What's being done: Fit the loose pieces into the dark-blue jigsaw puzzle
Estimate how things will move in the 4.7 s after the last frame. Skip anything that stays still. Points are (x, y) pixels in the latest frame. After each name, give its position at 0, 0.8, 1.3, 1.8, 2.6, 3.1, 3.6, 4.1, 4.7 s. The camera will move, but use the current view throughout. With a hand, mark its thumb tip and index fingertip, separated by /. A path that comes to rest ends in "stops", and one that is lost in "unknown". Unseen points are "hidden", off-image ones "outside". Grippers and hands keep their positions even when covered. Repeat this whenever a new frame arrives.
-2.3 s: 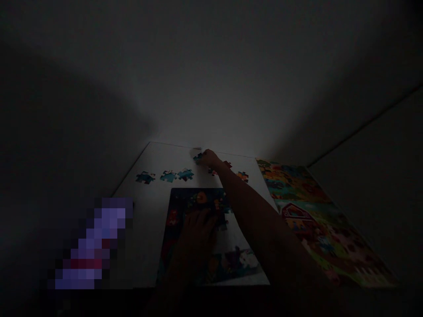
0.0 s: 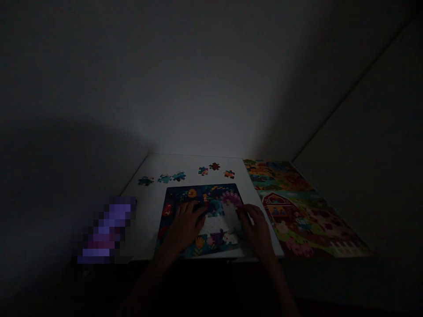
teal and pink jigsaw piece: (204, 171) (204, 171) (204, 171) (204, 172) (204, 171) (223, 181) (225, 204) (228, 203) (224, 203)
right hand: (241, 215)/(236, 208) (241, 217)/(237, 214) (213, 183)/(211, 178) (204, 173)/(202, 170) (204, 176)/(206, 171) (223, 180)/(226, 180) (229, 202)/(228, 203) (234, 199)/(233, 198) (223, 203)/(219, 204)

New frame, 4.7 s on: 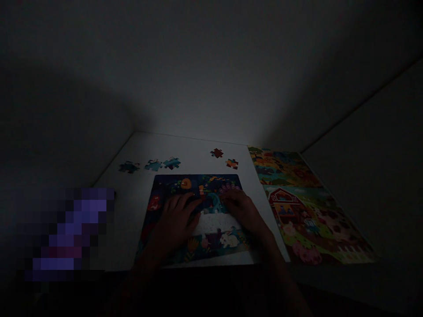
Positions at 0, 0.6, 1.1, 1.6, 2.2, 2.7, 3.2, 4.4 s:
left hand: (197, 212)/(201, 200) (197, 213)/(202, 200) (197, 212)/(202, 200) (195, 212)/(201, 199) (195, 212)/(201, 200) (195, 209)/(198, 199) (172, 214)/(179, 204) (174, 244)/(166, 213)
right hand: (224, 200)/(218, 199) (223, 200)/(218, 198) (227, 201)/(222, 195) (230, 211)/(233, 193) (236, 209)/(234, 195) unknown

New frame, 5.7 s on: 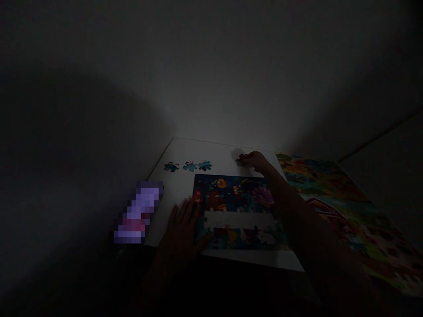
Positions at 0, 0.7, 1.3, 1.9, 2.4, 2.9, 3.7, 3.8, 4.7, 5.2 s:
red-brown jigsaw piece: (241, 161) (210, 215) (212, 216) hidden hidden hidden hidden hidden hidden hidden
orange jigsaw piece: (261, 168) (261, 168) (261, 168) (261, 168) (260, 169) (262, 169) (262, 169) (259, 167) (227, 214) (225, 216)
left hand: (209, 234)/(201, 204) (212, 239)/(201, 205) (210, 236)/(200, 205) (224, 230)/(220, 205) (222, 228)/(220, 203) (221, 228)/(219, 205) (223, 229)/(218, 206) (223, 229)/(218, 205) (226, 235)/(217, 207) (226, 234)/(218, 208)
right hand: (239, 157)/(245, 157) (215, 218)/(208, 212) (214, 226)/(206, 213) (267, 173)/(266, 168) (257, 170)/(263, 167) (256, 171)/(262, 164) (257, 169)/(263, 166) (256, 169)/(262, 164) (227, 214)/(221, 209) (227, 214)/(221, 214)

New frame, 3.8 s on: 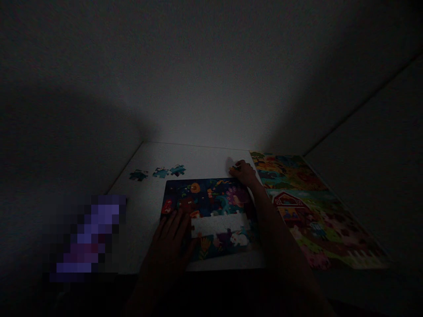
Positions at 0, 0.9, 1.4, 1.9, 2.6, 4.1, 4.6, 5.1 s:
orange jigsaw piece: (235, 168) (201, 222) (200, 224) (198, 223) (197, 220) (199, 224) stops
teal and navy jigsaw piece: (177, 170) (177, 170) (177, 170) (177, 170) (177, 170) (221, 218) (225, 215) (216, 222)
right hand: (232, 170)/(237, 165) (199, 222)/(194, 218) (201, 223)/(194, 222) (205, 236)/(194, 222) (199, 233)/(192, 224) (226, 222)/(225, 213) (229, 219)/(228, 212) (219, 224)/(215, 217)

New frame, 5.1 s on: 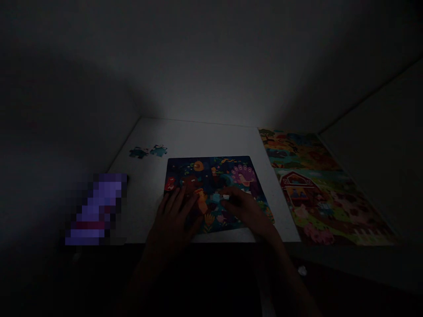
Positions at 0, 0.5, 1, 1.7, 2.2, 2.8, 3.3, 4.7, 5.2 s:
teal and navy jigsaw piece: (219, 199) (218, 198) (225, 192) (226, 196) (226, 195) (269, 189) (265, 190) (188, 143) (188, 143)
dark teal jigsaw piece: (138, 152) (138, 152) (138, 152) (138, 152) (138, 152) (138, 152) (138, 152) (137, 157) (204, 179)
right hand: (223, 202)/(219, 195) (224, 208)/(216, 193) (227, 199)/(224, 183) (228, 195)/(234, 189) (229, 194)/(236, 190) (276, 191)/(283, 189) (270, 191)/(276, 190) (133, 162)/(141, 151) (202, 185)/(199, 173)

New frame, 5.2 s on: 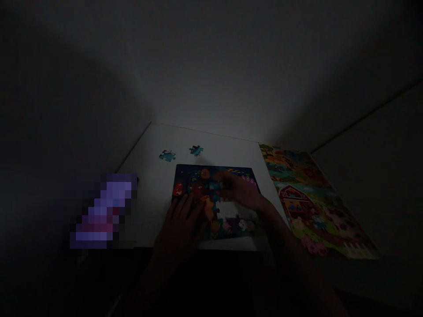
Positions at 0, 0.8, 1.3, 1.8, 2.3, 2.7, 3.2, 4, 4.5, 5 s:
teal and navy jigsaw piece: (196, 151) (196, 151) (196, 151) (196, 151) (196, 151) (198, 151) (230, 168) (243, 194) (245, 201) (241, 201)
dark teal jigsaw piece: (215, 186) (224, 208) stops
right hand: (212, 192)/(210, 180) (226, 209)/(219, 200) (226, 209)/(218, 199) (225, 213)/(216, 203) (219, 198)/(212, 194) (193, 155)/(199, 145) (231, 170)/(231, 158) (249, 200)/(248, 188) (248, 200)/(255, 202) (244, 202)/(243, 194)

